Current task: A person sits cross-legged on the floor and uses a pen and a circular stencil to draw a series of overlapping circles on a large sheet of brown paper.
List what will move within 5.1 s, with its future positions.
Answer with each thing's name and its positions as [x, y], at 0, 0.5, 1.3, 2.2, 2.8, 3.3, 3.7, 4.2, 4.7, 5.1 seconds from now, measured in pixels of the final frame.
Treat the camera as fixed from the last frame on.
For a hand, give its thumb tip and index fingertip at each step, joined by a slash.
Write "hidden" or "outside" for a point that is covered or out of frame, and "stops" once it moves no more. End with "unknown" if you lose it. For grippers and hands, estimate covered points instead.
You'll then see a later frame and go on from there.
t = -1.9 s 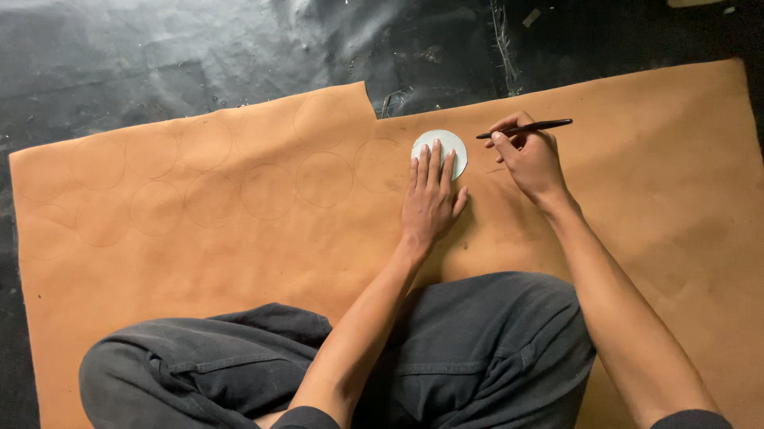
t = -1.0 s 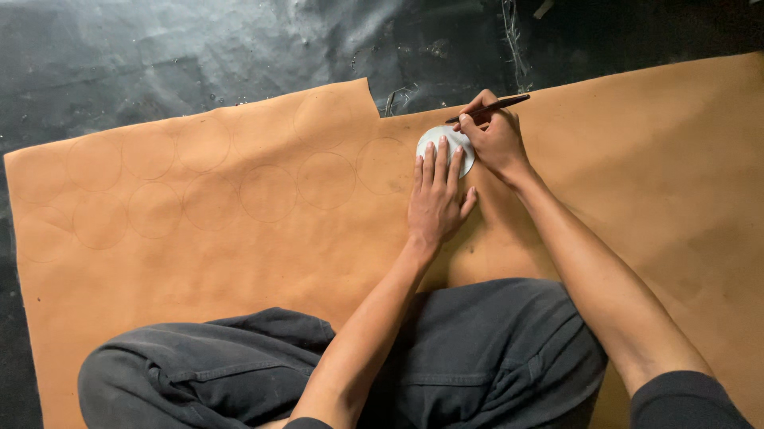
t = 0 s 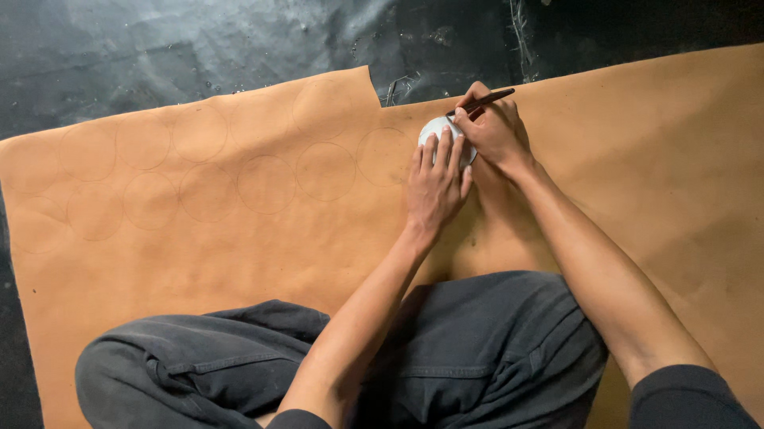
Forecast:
black pen: [481, 102] [497, 109] [486, 144] [450, 162] [439, 168] [529, 117] [445, 111] [431, 123] [424, 127] [420, 121]
left hand: [470, 175]/[463, 142] [458, 170]/[460, 147] [449, 175]/[453, 146] [452, 161]/[457, 144] [434, 154]/[448, 144] [451, 161]/[458, 148] [477, 204]/[460, 166] [473, 200]/[454, 166] [475, 197]/[458, 168] [470, 196]/[457, 161]
right hand: [459, 118]/[463, 116] [478, 127]/[480, 127] [472, 170]/[479, 171] [440, 183]/[443, 181] [431, 177]/[433, 173] [493, 125]/[494, 126] [428, 140]/[431, 137] [420, 152]/[428, 150] [417, 158]/[425, 153] [415, 148]/[425, 146]

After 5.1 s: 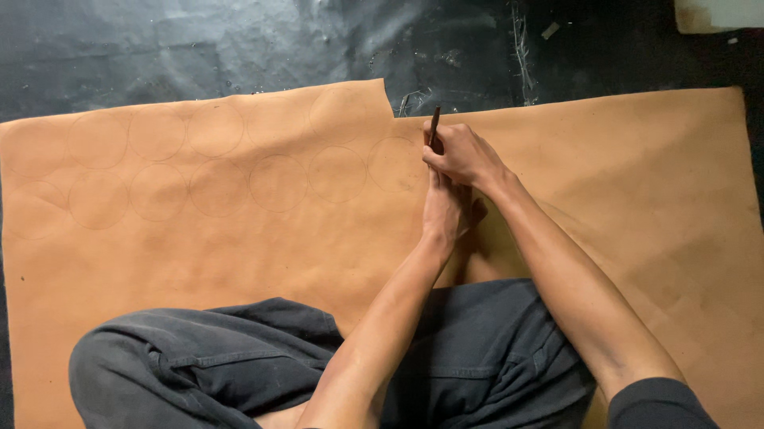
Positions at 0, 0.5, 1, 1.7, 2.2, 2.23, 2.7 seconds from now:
white circular stencil: [449, 160] [449, 160] [454, 158] [455, 157] [456, 159] [457, 158] [519, 148]
black pen: [433, 132] [446, 114] [461, 109] [480, 108] [561, 88] [574, 94] [599, 185]
left hand: [475, 205]/[464, 172] [487, 208]/[466, 172] [484, 199]/[465, 169] [483, 198]/[468, 164] [479, 201]/[470, 164] [480, 203]/[470, 164] [540, 198]/[537, 157]
right hand: [427, 158]/[436, 157] [432, 139]/[440, 138] [452, 129]/[454, 129] [470, 128]/[471, 127] [531, 93]/[524, 96] [546, 95]/[534, 95] [597, 179]/[582, 176]

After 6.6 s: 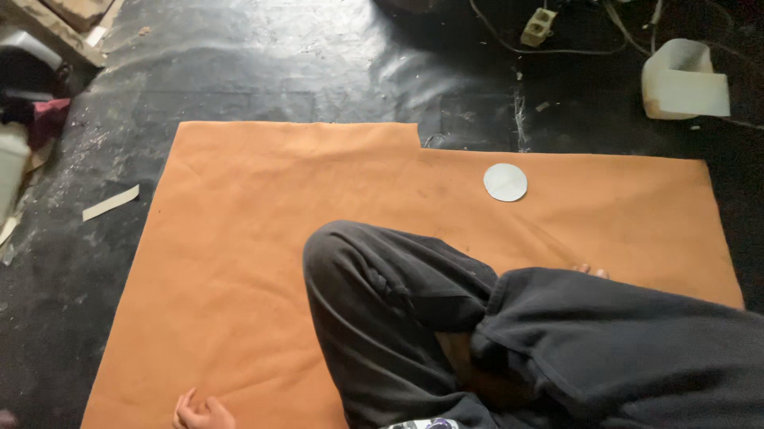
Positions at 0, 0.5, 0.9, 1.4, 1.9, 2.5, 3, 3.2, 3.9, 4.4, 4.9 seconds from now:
black pen: hidden hidden hidden [712, 142] [599, 138] [586, 155] [557, 157] [543, 160] [551, 155] [541, 156] [538, 156]
left hand: [212, 404]/[195, 393] [339, 289]/[352, 281] [507, 217]/[515, 192] [527, 199]/[520, 171] [541, 193]/[516, 171] [544, 198]/[518, 176] [536, 205]/[521, 177] stops

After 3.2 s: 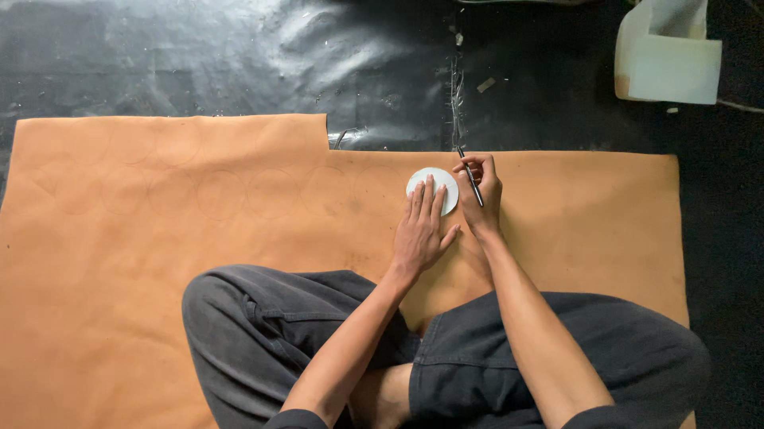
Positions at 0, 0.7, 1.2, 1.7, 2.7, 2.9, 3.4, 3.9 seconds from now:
black pen: [470, 176] [482, 167] [471, 167] [468, 166] stops
left hand: [461, 232]/[444, 193] [459, 227]/[444, 190] [458, 227]/[446, 193] [459, 226]/[447, 191] [459, 226]/[447, 191] [459, 225]/[447, 191] [442, 214]/[442, 190] [440, 213]/[440, 193]
right hand: [465, 180]/[466, 169] [463, 168]/[463, 166] [451, 171]/[451, 170] [449, 170]/[448, 168] [449, 168]/[447, 167] [449, 168]/[447, 167] stops

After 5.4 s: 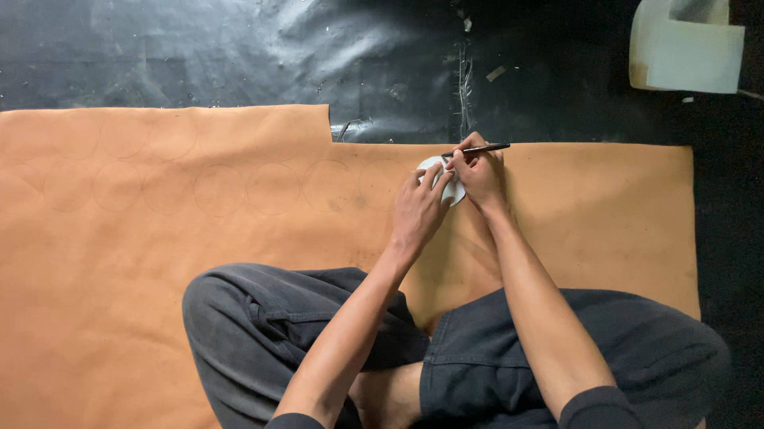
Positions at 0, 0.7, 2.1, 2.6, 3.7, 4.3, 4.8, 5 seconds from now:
black pen: [476, 150] [486, 155] [468, 186] [453, 189] [436, 200] [468, 157] [429, 163] [427, 165]
left hand: [449, 207]/[452, 183] [448, 210]/[452, 183] [439, 210]/[445, 189] [435, 202]/[439, 187] [439, 182]/[445, 187] [469, 221]/[451, 190] stops
right hand: [454, 159]/[455, 159] [465, 163]/[468, 163] [456, 203]/[463, 205] [439, 208]/[442, 207] [424, 204]/[429, 206] [447, 171]/[445, 168] [415, 187]/[420, 187] [413, 190]/[420, 190]

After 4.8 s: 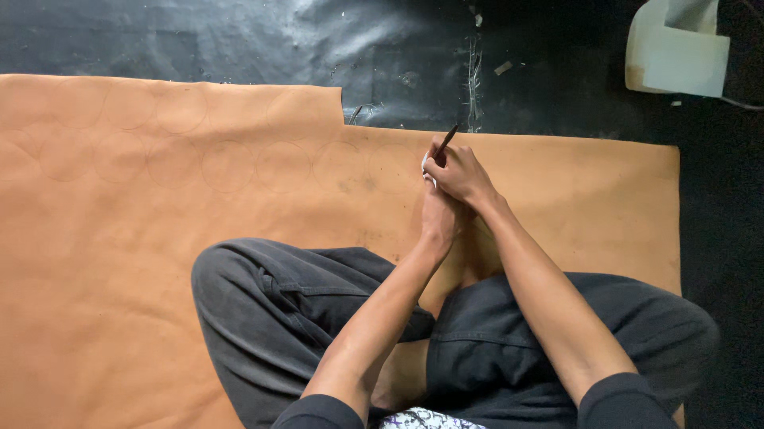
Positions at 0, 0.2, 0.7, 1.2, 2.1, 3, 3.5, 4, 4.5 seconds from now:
white circular stencil: [442, 173] [442, 173] [440, 171] [446, 169] [449, 166] [489, 173] [509, 167] stops
black pen: [442, 147] [440, 149] [431, 143] [433, 123] [467, 112] [629, 154] [654, 158] [661, 163] [664, 159]
left hand: [466, 209]/[458, 183] [468, 211]/[458, 184] [466, 199]/[461, 188] [475, 206]/[452, 183] [467, 200]/[456, 178] [495, 208]/[501, 182] [520, 206]/[523, 175] [516, 201]/[515, 173] [517, 212]/[519, 182]
right hand: [427, 170]/[431, 170] [425, 172]/[431, 173] [421, 168]/[428, 169] [420, 148]/[428, 150] [452, 133]/[456, 139] [596, 169]/[586, 160] [620, 168]/[614, 160] [628, 169]/[621, 162] [632, 165]/[624, 157]

